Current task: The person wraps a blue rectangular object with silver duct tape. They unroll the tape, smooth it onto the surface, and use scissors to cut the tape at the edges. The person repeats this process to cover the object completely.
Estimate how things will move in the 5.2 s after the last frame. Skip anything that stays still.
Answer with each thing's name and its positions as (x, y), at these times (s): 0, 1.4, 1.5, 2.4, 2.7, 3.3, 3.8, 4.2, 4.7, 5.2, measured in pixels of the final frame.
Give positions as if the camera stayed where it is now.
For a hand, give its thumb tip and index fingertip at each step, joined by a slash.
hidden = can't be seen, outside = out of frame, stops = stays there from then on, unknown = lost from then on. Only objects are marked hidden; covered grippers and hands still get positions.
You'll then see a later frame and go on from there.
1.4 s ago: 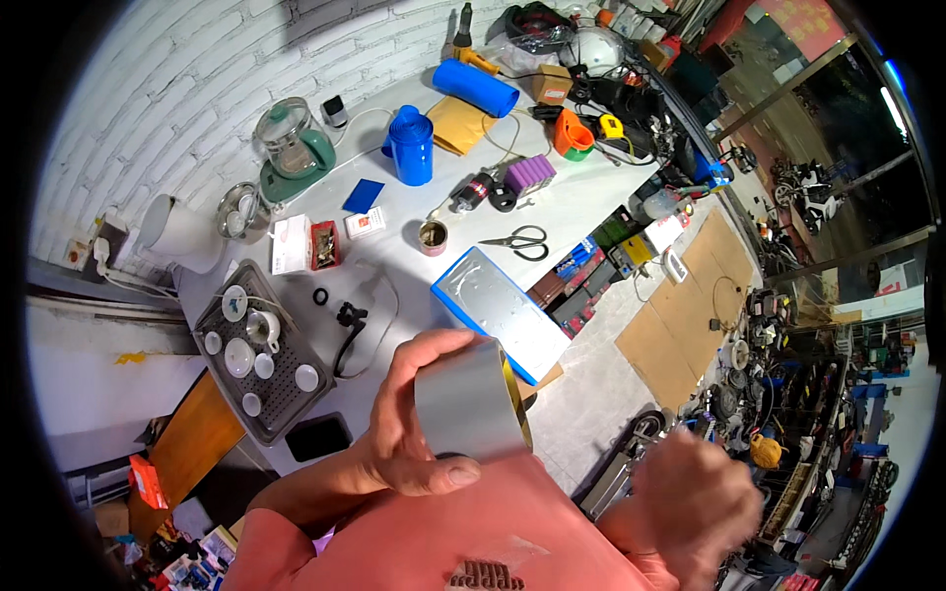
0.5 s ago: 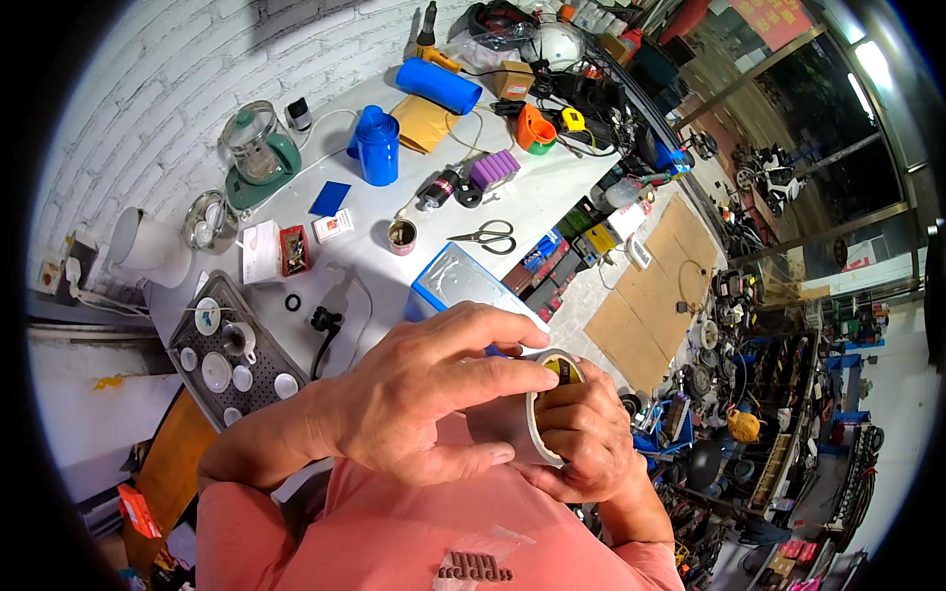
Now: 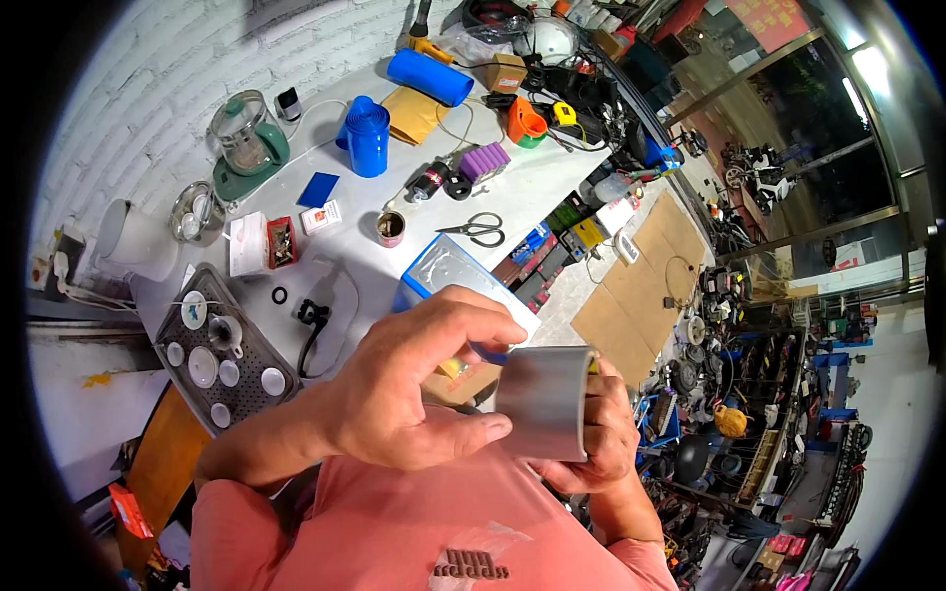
silver duct tape roll: (547, 402) (559, 382) (563, 377) (578, 375) (578, 375) (572, 388) (573, 390) (580, 388) (569, 352) (575, 365)
left hand: (499, 425)/(518, 336) (509, 369)/(503, 360) (508, 368)/(500, 359) (490, 350)/(481, 337) (493, 352)/(482, 319) (499, 359)/(523, 320) (511, 371)/(525, 349) (497, 352)/(485, 348) (457, 258)/(445, 259) (440, 249)/(429, 249)
right hand: (518, 444)/(548, 421) (524, 427)/(564, 401) (530, 426)/(571, 402) (539, 437)/(592, 405) (537, 436)/(591, 408) (539, 463)/(590, 414) (543, 464)/(589, 414) (548, 454)/(584, 394) (545, 389)/(574, 312) (554, 392)/(588, 324)

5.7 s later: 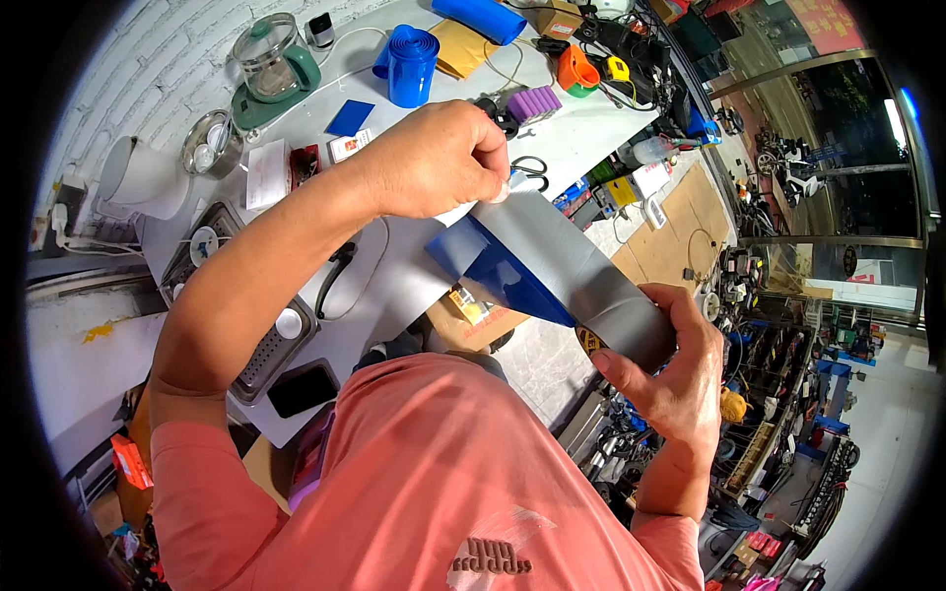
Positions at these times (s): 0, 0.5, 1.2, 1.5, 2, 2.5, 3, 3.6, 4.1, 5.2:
silver duct tape roll: (630, 331) (627, 330) (628, 334) (621, 336) (611, 329) stops
left hand: (498, 194)/(486, 189) (498, 196)/(488, 188) (493, 195)/(481, 192) (489, 195)/(478, 190) (483, 193)/(473, 188) (481, 193)/(474, 188) (489, 197)/(482, 190) (485, 193)/(482, 189) (496, 188)/(489, 184) (478, 194)/(476, 184)
right hand: (599, 358)/(642, 298) (597, 355)/(639, 298) (595, 357)/(639, 302) (599, 356)/(632, 303) (587, 352)/(619, 299) stops

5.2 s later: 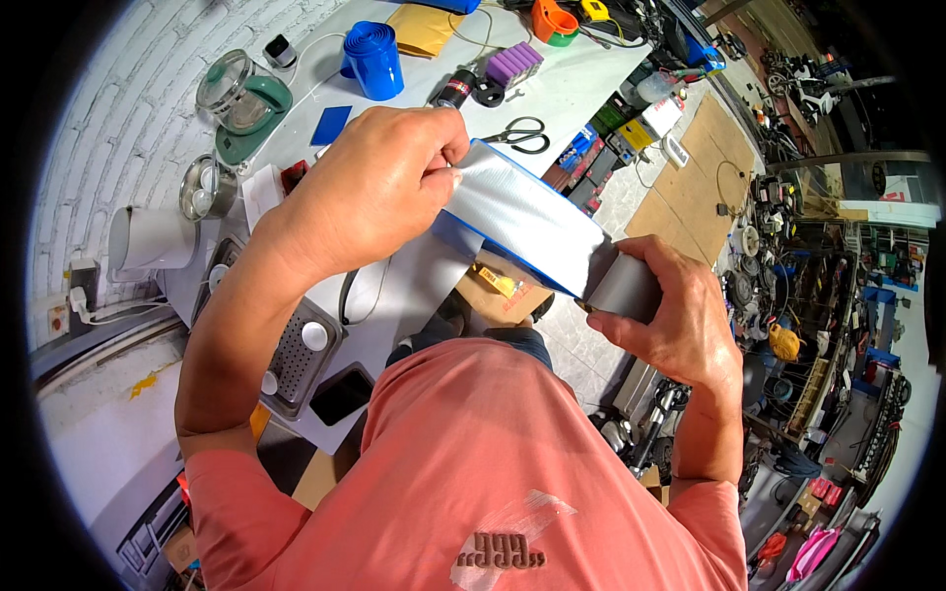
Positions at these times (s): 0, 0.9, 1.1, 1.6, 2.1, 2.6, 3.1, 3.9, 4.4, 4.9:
left hand: (445, 174)/(441, 164) (449, 174)/(446, 157) (445, 175)/(447, 154) (397, 162)/(399, 122) (546, 346)/(579, 274) (414, 238)/(332, 151) (442, 233)/(414, 189) (504, 268)/(454, 151) (516, 282)/(460, 142) (585, 332)/(569, 206)
right hand: (603, 323)/(626, 255) (600, 322)/(626, 254) (601, 321)/(625, 250) (599, 320)/(621, 249) (594, 314)/(615, 248) (593, 321)/(616, 252) (592, 322)/(615, 255) (586, 316)/(610, 253) stops

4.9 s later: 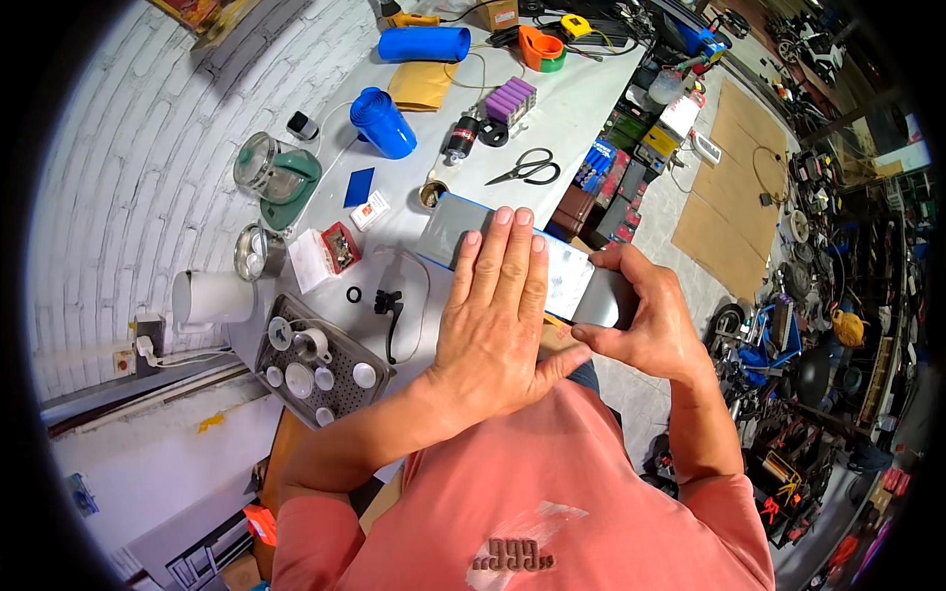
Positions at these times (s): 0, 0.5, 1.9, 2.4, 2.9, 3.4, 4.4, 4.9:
silver duct tape roll: (605, 300) (601, 304) (602, 317) (601, 317) (596, 311) (577, 308) (573, 307) (605, 309)
left hand: (582, 350)/(539, 232) (535, 356)/(524, 259) (481, 232)/(467, 197) (447, 184)/(462, 191) (465, 233)/(456, 201) (443, 214)/(456, 196) (393, 230)/(460, 197) (416, 216)/(443, 196)
right hand: (580, 331)/(596, 267) (575, 336)/(591, 272) (547, 266)/(565, 255) (535, 254)/(562, 240) (497, 225)/(536, 230) (466, 224)/(491, 208) (431, 239)/(475, 206) (463, 198)/(473, 208)

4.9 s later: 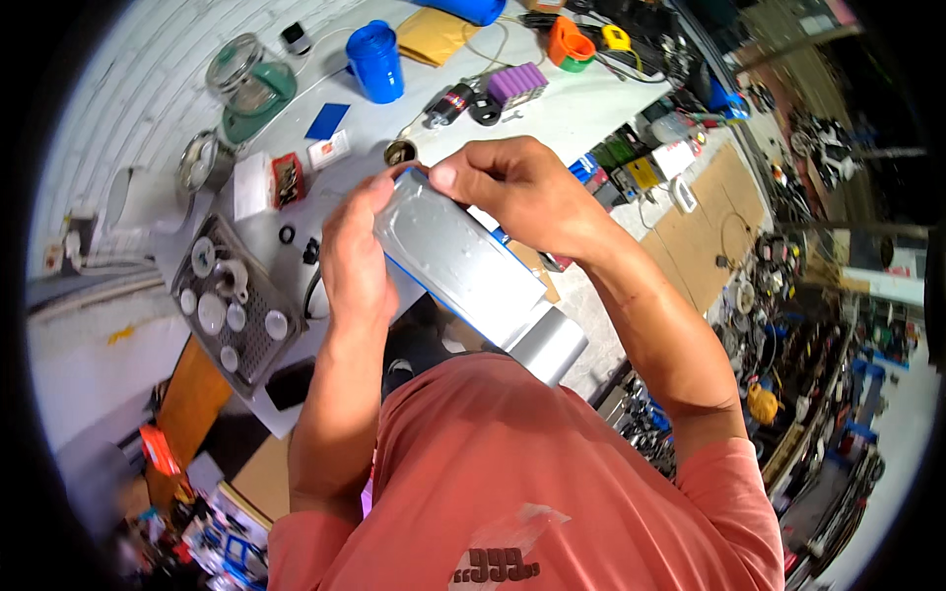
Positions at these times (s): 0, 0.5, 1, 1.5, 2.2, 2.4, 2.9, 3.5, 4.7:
silver duct tape roll: (547, 346) (533, 344) (530, 349) (560, 349) (552, 351) (554, 352) (557, 359) (564, 360) (569, 371)
blue rectangular battery pack: (461, 259) (428, 253) (430, 259) (457, 256) (446, 257) stops
black-handled scissors: (504, 158) (504, 158) (504, 158) (504, 158) (490, 154) (496, 151) (508, 151) (631, 189) (601, 236)
left hand: (374, 181)/(410, 166) (317, 204)/(334, 189) (503, 363)/(513, 327) (556, 352)/(529, 300) (543, 348)/(514, 303) (549, 350)/(512, 305) (551, 357)/(508, 310) (554, 355)/(511, 312) (541, 356)/(528, 328)
right hand: (433, 179)/(439, 191) (513, 295)/(478, 221) (487, 327)/(463, 221) (518, 308)/(478, 215) (501, 161)/(489, 144) (505, 155)/(494, 138) (524, 156)/(514, 136) (651, 212)/(606, 207) (642, 243)/(612, 261)

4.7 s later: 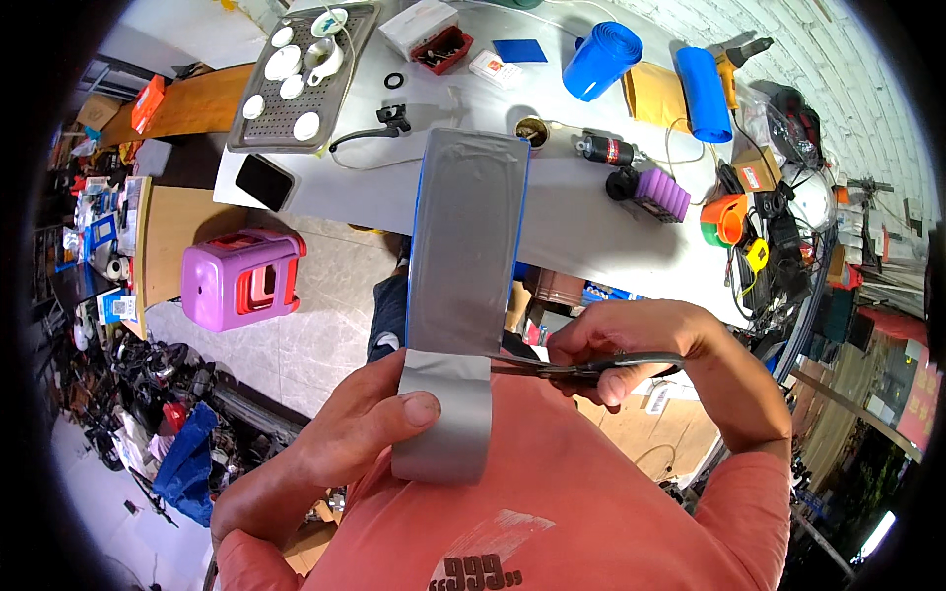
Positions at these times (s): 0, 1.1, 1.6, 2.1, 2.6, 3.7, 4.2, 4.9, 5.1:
silver duct tape roll: (442, 430) (446, 434) (447, 435) (449, 435) (455, 427) (459, 424) stops
black-handled scissors: (588, 369) (559, 362) (560, 361) (558, 369) (558, 364) stops
left hand: (436, 399)/(455, 359) (446, 409)/(463, 358) (444, 407)/(470, 364) (446, 414)/(473, 361) (450, 413)/(468, 345) (452, 415)/(471, 338) (457, 427)/(472, 331) (451, 420)/(468, 348) (454, 419)/(462, 364)
right hand: (611, 416)/(570, 393) (594, 379)/(552, 398) (586, 385)/(581, 393) (593, 397)/(578, 393) (627, 386)/(571, 389) (607, 400)/(599, 382) (599, 400)/(591, 383) (579, 417)/(589, 382) (577, 416)/(587, 383)

